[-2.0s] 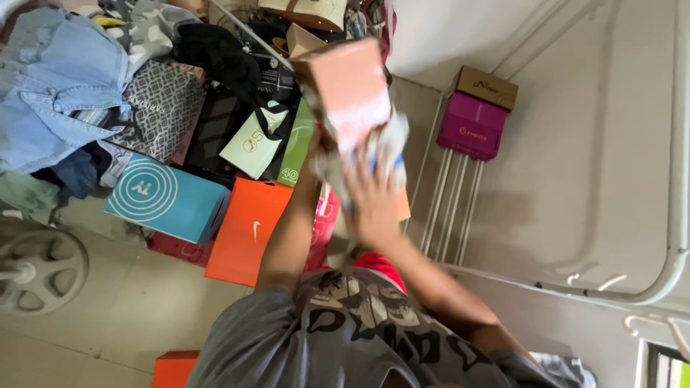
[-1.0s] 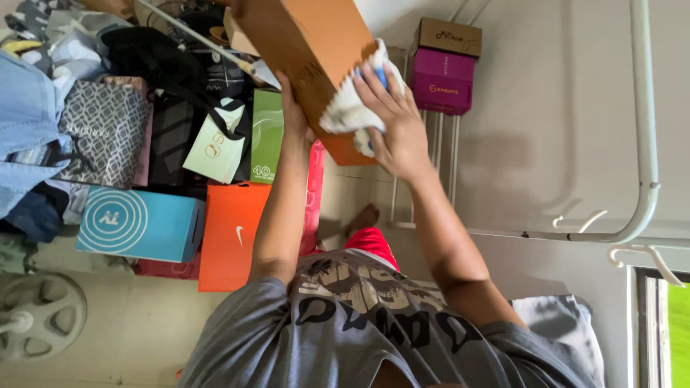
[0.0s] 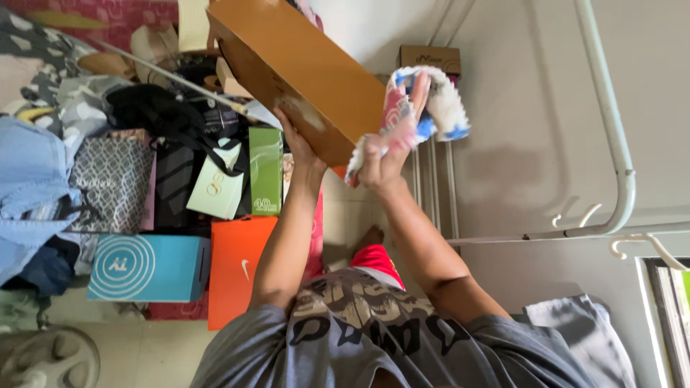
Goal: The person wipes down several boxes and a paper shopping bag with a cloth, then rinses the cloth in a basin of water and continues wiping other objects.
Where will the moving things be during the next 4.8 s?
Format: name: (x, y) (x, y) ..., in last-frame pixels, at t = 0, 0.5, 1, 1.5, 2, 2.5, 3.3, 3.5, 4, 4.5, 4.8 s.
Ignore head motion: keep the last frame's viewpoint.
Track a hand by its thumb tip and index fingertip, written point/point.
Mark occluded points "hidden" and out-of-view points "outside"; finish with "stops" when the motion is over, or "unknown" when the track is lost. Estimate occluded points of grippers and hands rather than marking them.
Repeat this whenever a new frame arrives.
orange Parisian paper bag: (302, 81) (300, 93) (315, 146) (272, 111) (323, 135) (339, 144) hidden hidden hidden hidden hidden
white cloth with blue and pink print: (415, 110) (397, 109) (361, 182) (325, 139) (349, 98) (370, 83) (335, 156) (372, 85) (357, 113) (360, 176) (379, 121)
left hand: (275, 111)/(301, 90) (276, 119)/(309, 101) (297, 140)/(332, 127) (234, 136)/(270, 113) (273, 150)/(303, 130) (289, 151)/(317, 134) unknown
right hand: (365, 149)/(399, 110) (378, 157)/(379, 140) (350, 228)/(364, 143) (301, 177)/(335, 105) (311, 142)/(319, 98) (335, 96)/(339, 52) (307, 185)/(307, 137) (342, 105)/(365, 57) (325, 140)/(329, 93) (348, 207)/(348, 175) (350, 148)/(362, 107)

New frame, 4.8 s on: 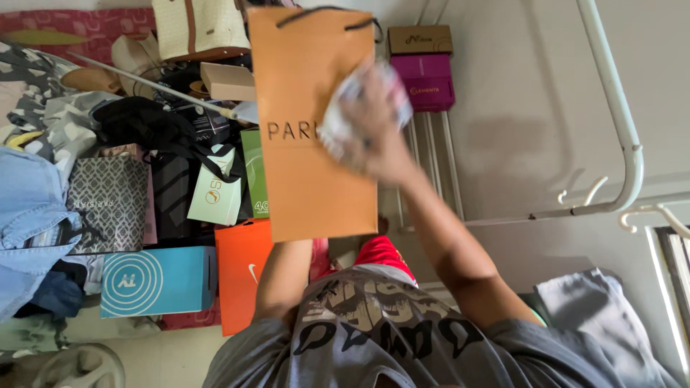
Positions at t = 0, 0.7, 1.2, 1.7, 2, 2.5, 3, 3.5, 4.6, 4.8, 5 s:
orange Parisian paper bag: hidden (368, 171) (372, 175) (359, 170) (349, 160) (358, 164) (361, 177) (357, 176) (356, 153) (350, 135) (361, 147)
white cloth with blue and pink print: (364, 111) (403, 127) (400, 147) (372, 170) (359, 150) (369, 123) (399, 134) (368, 144) (356, 124) (340, 174) (352, 133)
right hand: (338, 142)/(345, 98) (402, 133)/(427, 84) (373, 161)/(378, 125) (356, 184)/(363, 150) (340, 179)/(349, 141) (353, 123)/(370, 91) (398, 139)/(403, 123) (364, 146)/(357, 116) (354, 153)/(343, 128) (340, 191)/(329, 167) (341, 151)/(334, 122)

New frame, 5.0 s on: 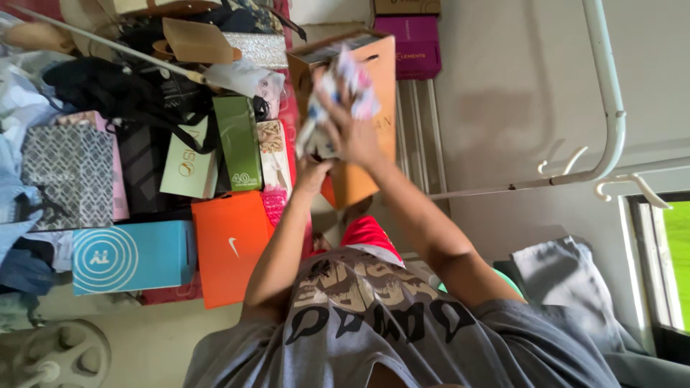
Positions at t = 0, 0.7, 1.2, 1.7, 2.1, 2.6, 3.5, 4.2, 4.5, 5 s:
orange Parisian paper bag: (348, 119) (312, 111) (314, 104) (316, 106) (313, 100) (327, 124) (385, 99) (412, 98) (414, 107) (426, 119)
white cloth with blue and pink print: (337, 102) (377, 140) (425, 120) (403, 106) (366, 138) (398, 137) hidden (388, 153) (391, 157) (404, 161)
left hand: (334, 158)/(316, 123) (290, 129)/(311, 118) (288, 123)/(313, 109) (289, 122)/(316, 108) (282, 119)/(306, 104) (295, 130)/(312, 124) (303, 154)/(319, 146) (370, 122)/(364, 122) (377, 121)/(370, 124) (398, 128)/(393, 133)
right hand: (325, 121)/(318, 90) (377, 154)/(375, 129) (405, 135)/(425, 109) (400, 115)/(402, 94) (351, 155)/(380, 127) (411, 112)/(386, 113) (399, 144)/(404, 117) (395, 134)/(401, 126) (395, 140)/(398, 140) (411, 147)/(410, 150)

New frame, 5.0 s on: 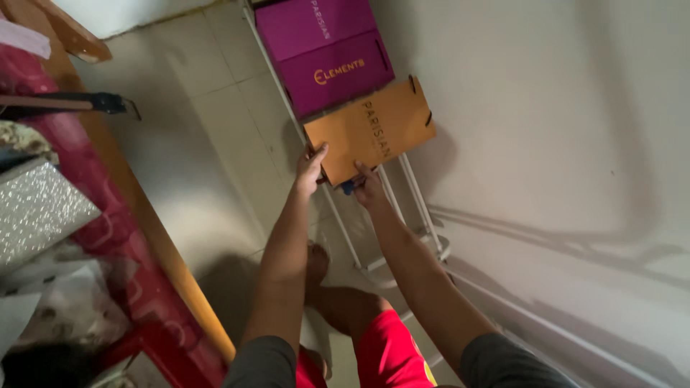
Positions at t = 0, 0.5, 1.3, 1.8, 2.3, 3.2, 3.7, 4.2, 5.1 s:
orange Parisian paper bag: (371, 129) (373, 130) (341, 48) stops
white cloth with blue and pink print: (350, 185) (357, 186) (362, 226) (259, 307) (187, 387) outside outside (175, 361) (169, 336)
left hand: (329, 141)/(324, 138) (330, 144)/(317, 137) (328, 183)/(333, 197) (233, 305)/(246, 293) outside/(164, 371) outside/(122, 385) (90, 376)/(104, 354) (124, 304)/(56, 333) outside
right hand: (356, 160)/(356, 164) (360, 160)/(362, 161) (359, 216)/(354, 204) (253, 307)/(246, 293) (189, 387)/(188, 377) outside outside/(153, 372) (165, 356)/(163, 338) (144, 343)/(146, 310)

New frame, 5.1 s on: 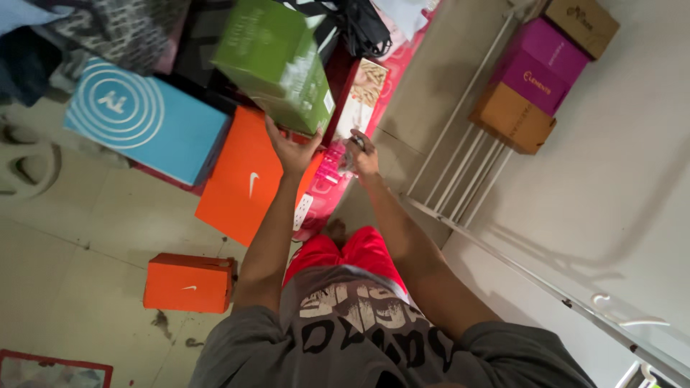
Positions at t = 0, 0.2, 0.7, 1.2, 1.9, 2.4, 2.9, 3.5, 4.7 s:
white cloth with blue and pink print: (350, 154) (329, 156) (304, 236) (328, 277) (315, 296) (284, 241) (273, 207) (282, 215) (242, 232)
tall green box: (275, 67) (207, 86) (213, 239) (260, 281) outside stops
pale green Suki box: (313, 19) (313, 19) (313, 19) (313, 19) (313, 19) (313, 19) (313, 19) (216, 130) (190, 228)
left hand: (317, 130)/(268, 111) (292, 124)/(257, 112) (255, 245)/(252, 237) (292, 285)/(298, 290) (277, 302)/(286, 287) (259, 229)/(262, 222) (230, 179)/(238, 188) (204, 163)/(209, 162) (203, 254)/(216, 244)
right hand: (346, 143)/(351, 131) (335, 149)/(337, 125) (272, 219)/(272, 205) (295, 269)/(312, 271) (284, 293)/(293, 297) (266, 217)/(265, 225) (275, 183)/(266, 193) (281, 188)/(274, 196) (238, 222)/(228, 215)

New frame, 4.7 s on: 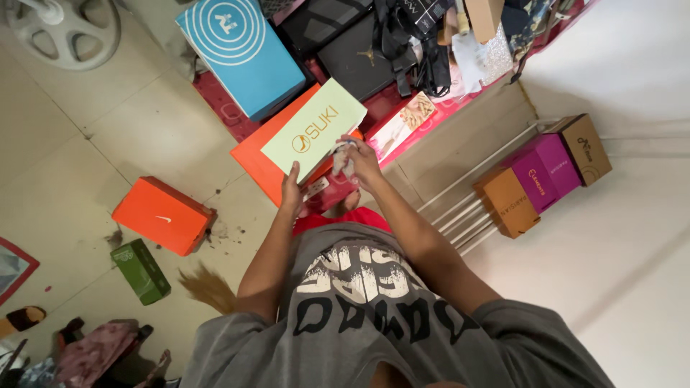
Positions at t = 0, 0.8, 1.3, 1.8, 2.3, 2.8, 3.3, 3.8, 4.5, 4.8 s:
white cloth with blue and pink print: (344, 158) (344, 126) (326, 86) (310, 78) (317, 92) (377, 134) (380, 171) (412, 199) (422, 185) (436, 205)
pale green Suki box: (314, 130) (310, 137) (288, 141) stops
black and white patterned paper bag: (529, 80) (529, 80) (529, 80) (529, 80) outside (311, 74) (340, 103) (368, 131) (414, 182) (413, 208)
left hand: (294, 163)/(297, 164) (308, 140)/(286, 121) (318, 92)/(310, 85) (310, 75)/(310, 72) (263, 10)/(271, 19) (258, 108)/(266, 106) (317, 110)/(290, 88) (341, 127)/(327, 96) (382, 159)/(389, 136) (387, 180)/(396, 152)
right hand: (347, 148)/(341, 139) (353, 100)/(348, 105) (325, 53)/(325, 76) (301, 52)/(309, 62) (313, 66)/(318, 80) (407, 102)/(394, 103) (390, 142)/(394, 129) (421, 198)/(433, 169) (405, 201)/(424, 191) (419, 208)/(443, 191)

